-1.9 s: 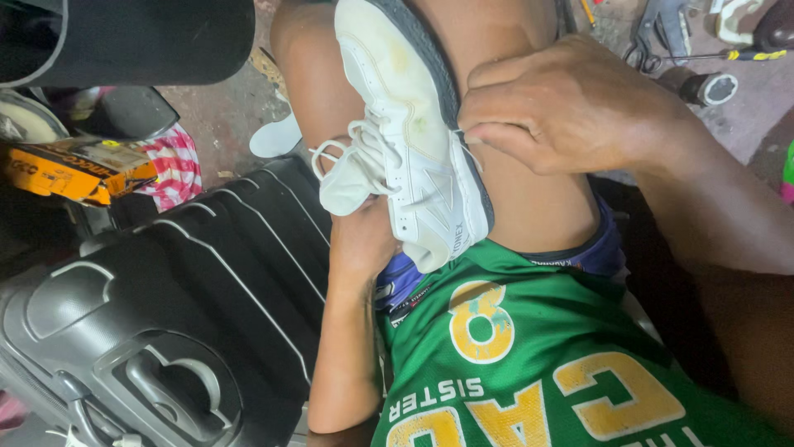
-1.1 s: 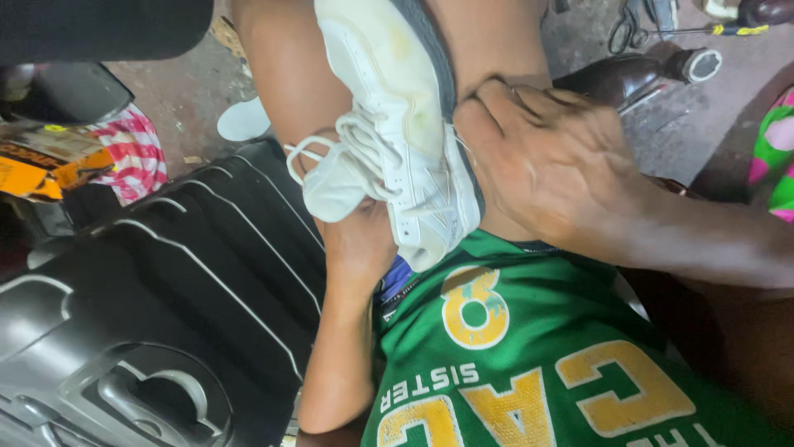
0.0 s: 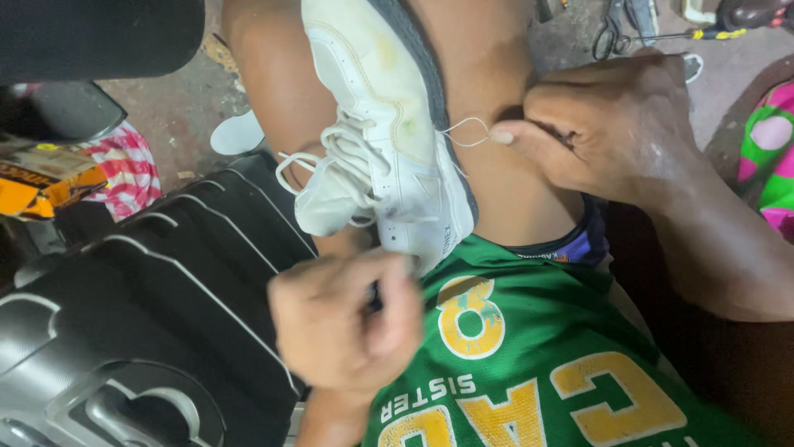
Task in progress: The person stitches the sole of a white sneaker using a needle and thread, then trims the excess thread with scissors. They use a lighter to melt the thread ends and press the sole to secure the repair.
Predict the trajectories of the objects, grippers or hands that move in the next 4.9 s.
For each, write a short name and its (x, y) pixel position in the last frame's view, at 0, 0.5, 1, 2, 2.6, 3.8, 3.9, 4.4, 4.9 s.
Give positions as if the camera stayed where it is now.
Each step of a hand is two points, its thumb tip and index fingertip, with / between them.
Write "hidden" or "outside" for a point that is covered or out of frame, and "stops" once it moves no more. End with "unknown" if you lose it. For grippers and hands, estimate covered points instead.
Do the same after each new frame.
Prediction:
white sneaker with dark sole: (391, 137) (380, 117) (392, 139) (371, 136) (357, 148) (364, 130) (360, 138) (366, 155) (381, 148)
stitching awl with brass-colored handle: hidden hidden (513, 159) (469, 151) (471, 136) (477, 184) (472, 189) (471, 197) (485, 171)
white stitching thread: (466, 132) (456, 152) (444, 176) (434, 190) (452, 215) (455, 170) (454, 172) (373, 220) (446, 154)
left hand: (402, 265)/(396, 250) (436, 155)/(431, 150) (406, 171)/(398, 119) (454, 204)/(394, 120) (456, 211)/(423, 139) (463, 182)/(449, 103) (466, 179)/(447, 101) (374, 251)/(364, 241) (406, 228)/(390, 207)
right hand: (496, 135)/(563, 133) (458, 199)/(493, 165) (469, 174)/(479, 160) (445, 182)/(430, 161) (435, 140)/(440, 119) (469, 206)/(446, 125) (469, 216)/(436, 132) (443, 262)/(439, 140) (430, 236)/(447, 117)

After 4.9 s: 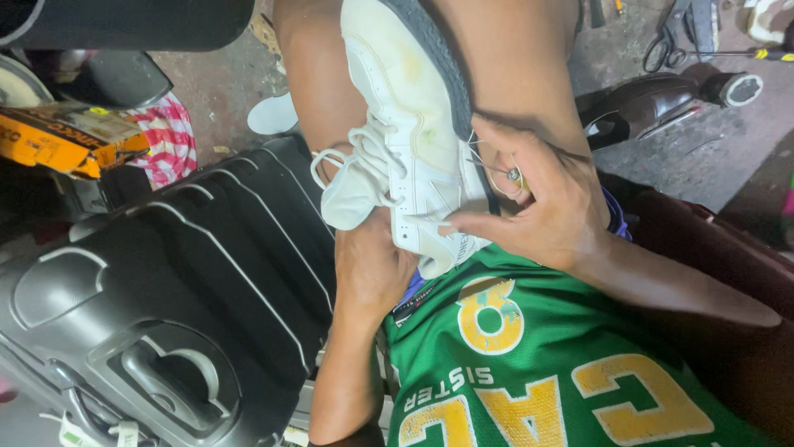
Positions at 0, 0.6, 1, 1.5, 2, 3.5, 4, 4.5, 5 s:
white sneaker with dark sole: (416, 143) (418, 138) (417, 146) (418, 153) (420, 153) (436, 149) (435, 145) (443, 159) (437, 154)
stitching awl with brass-colored handle: (515, 176) (513, 159) (514, 162) (542, 175) (498, 159) (546, 143) (527, 166) (530, 154) (533, 141)
white stitching thread: (478, 155) (368, 232) (472, 139) (485, 157) (496, 123) (496, 149) hidden hidden hidden
left hand: (431, 223)/(417, 200) (335, 264)/(340, 287) (435, 212)/(420, 188) (416, 212)/(409, 189) (414, 207)/(412, 186) (412, 223)/(403, 209) (443, 220)/(436, 184) (472, 225)/(460, 201) (454, 269)/(448, 208)
right hand: (453, 233)/(485, 119) (447, 206)/(493, 119) (450, 215)/(486, 121) (509, 237)/(541, 88) (504, 161)/(503, 133) (518, 150)/(526, 152) (502, 167)/(519, 162) (492, 178)/(508, 165) (502, 149)/(511, 149)

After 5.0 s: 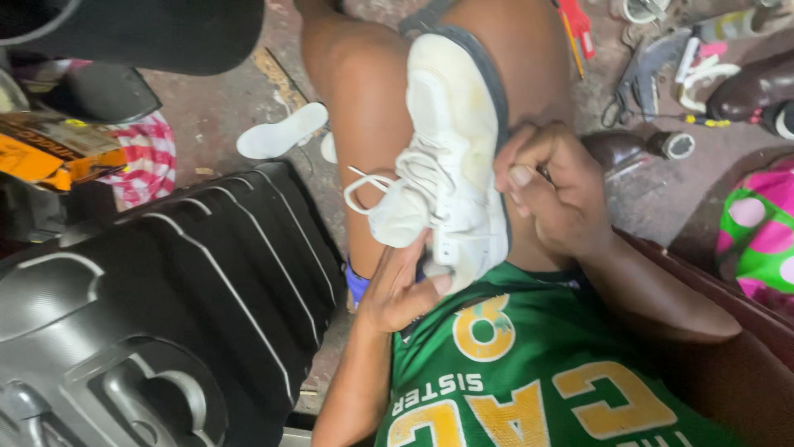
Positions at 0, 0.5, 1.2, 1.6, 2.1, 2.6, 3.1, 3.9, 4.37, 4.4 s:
white sneaker with dark sole: (457, 171) (426, 180) (419, 177) (435, 167) (439, 167) (474, 156) (510, 147) (449, 172) (441, 178) (441, 179)
stitching awl with brass-colored handle: (543, 170) (626, 152) (521, 206) (503, 170) (533, 167) (560, 164) (586, 161) (542, 182) hidden hidden
white stitching thread: hidden hidden (462, 175) (462, 175) (421, 214) (380, 252) (312, 264) (496, 177) hidden hidden
left hand: (458, 280)/(458, 223) (416, 251)/(417, 193) (432, 246)/(429, 211) (454, 241)/(455, 218) (457, 241)/(459, 222) (359, 285)/(378, 290) (426, 258)/(399, 222) (431, 225)/(436, 209) (438, 224)/(434, 200) (439, 224)/(434, 199)
right hand: (516, 173)/(524, 174) (660, 110)/(620, 117) (493, 198)/(476, 178) (514, 188)/(489, 169) (497, 182)/(499, 181) (537, 171)/(530, 158) (557, 166)/(559, 164) (505, 186)/(509, 177) (504, 191)/(504, 178) (504, 192)/(505, 179)

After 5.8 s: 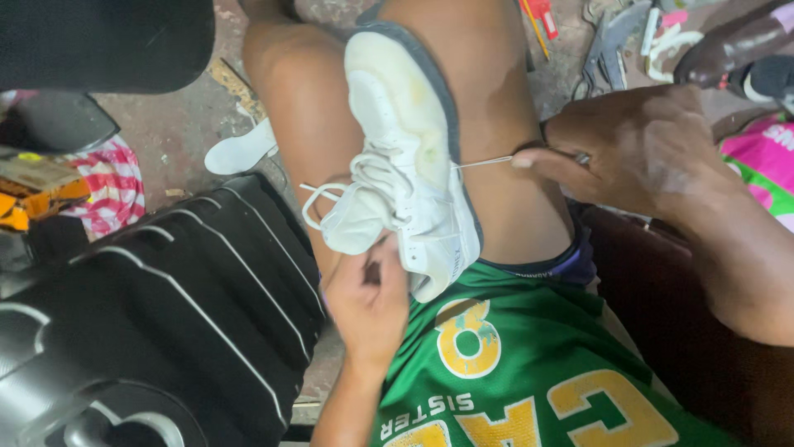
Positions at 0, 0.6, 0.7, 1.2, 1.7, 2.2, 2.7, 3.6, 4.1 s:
white sneaker with dark sole: (409, 171) (420, 160) (419, 161) (416, 163) (419, 161) (415, 161) (411, 153) (415, 158) (420, 155)
stitching awl with brass-colored handle: (573, 158) (538, 171) (532, 173) (501, 184) (525, 177) (531, 171) (482, 192) (520, 167) hidden
white stitching thread: (481, 163) (486, 215) (495, 231) (463, 186) (472, 210) (496, 217) (493, 238) (487, 229) (490, 230)
left hand: (394, 240)/(396, 231) (472, 231)/(485, 201) (463, 245)/(479, 211) (479, 251)/(486, 237) (467, 226)/(472, 169) (501, 232)/(464, 143) (495, 235)/(445, 157) (496, 250)/(434, 172) (498, 250)/(441, 172)
right hand: (525, 165)/(586, 156) (512, 220)/(534, 198) (518, 242)/(535, 213) (468, 190)/(479, 179) (499, 195)/(503, 180) (496, 181)/(492, 163) (468, 213)/(450, 192) (484, 191)/(467, 160) (485, 193)/(475, 190)

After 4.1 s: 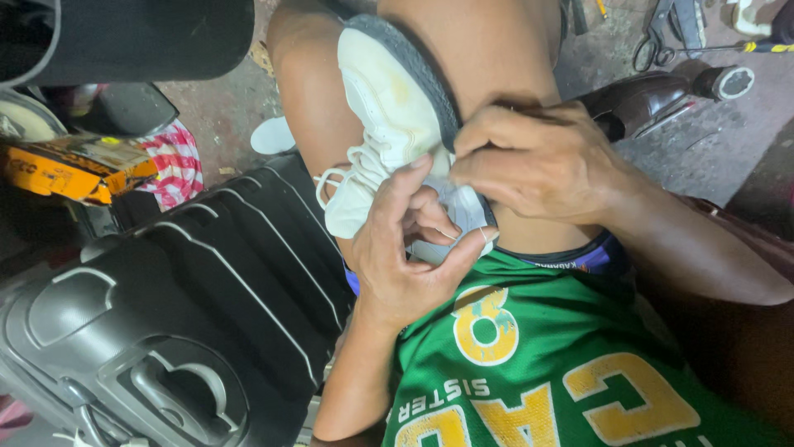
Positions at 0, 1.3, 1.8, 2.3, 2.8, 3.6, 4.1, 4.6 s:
stitching awl with brass-colored handle: hidden (474, 170) (505, 154) (519, 168) (515, 162) (520, 153) (518, 173) (523, 161)
white stitching thread: (479, 214) (444, 193) (457, 165) (470, 168) (484, 200) (466, 169) (437, 180) (471, 170)
left hand: (490, 234)/(416, 160) (464, 235)/(381, 174) (426, 220)/(376, 166) (466, 173)/(445, 126) (464, 175)/(444, 129) (461, 193)/(434, 160) (418, 196)/(425, 141) (459, 167)/(463, 128)
right hand: (478, 176)/(463, 174) (461, 194)/(457, 164) (467, 172)/(474, 155) (483, 183)/(489, 168) (469, 178)/(469, 152) (477, 156)/(485, 142) (479, 179)/(480, 162) (482, 168)/(490, 144)

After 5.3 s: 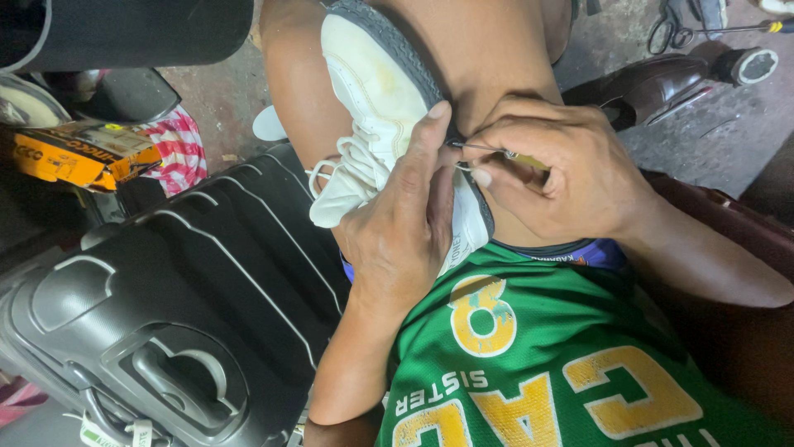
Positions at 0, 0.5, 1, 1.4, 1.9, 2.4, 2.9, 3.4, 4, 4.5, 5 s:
white sneaker with dark sole: (387, 134) (390, 137) (401, 143) (391, 136) (385, 141) (385, 138) (388, 150) (388, 150) (388, 150) (399, 152) (396, 151)
stitching awl with brass-colored handle: (511, 155) (511, 159) (530, 154) (520, 158) (513, 152) (505, 156) (509, 160) (471, 188) (519, 164) (503, 162) (493, 158)
white stitching thread: (463, 166) (459, 147) (446, 176) (462, 158) (456, 169) (451, 164) (446, 159) (456, 175) (441, 146) (459, 158) (452, 168)
left hand: (451, 158)/(435, 112) (461, 159)/(437, 113) (422, 217)/(438, 155) (454, 156)/(453, 113) (452, 152)/(437, 106) (443, 156)/(427, 105) (416, 235)/(388, 192) (414, 226)/(384, 175) (363, 265)/(356, 243) (411, 223)/(410, 209) (371, 244)/(355, 233)
right hand: (475, 173)/(473, 150) (470, 159)/(478, 151) (487, 161)/(491, 149) (471, 166)/(479, 150) (471, 161)/(478, 150) (458, 170)/(478, 150) (480, 168)/(489, 156) (476, 184)/(472, 172) (473, 176)/(482, 170) (475, 180)/(481, 169) (472, 177)/(487, 165)

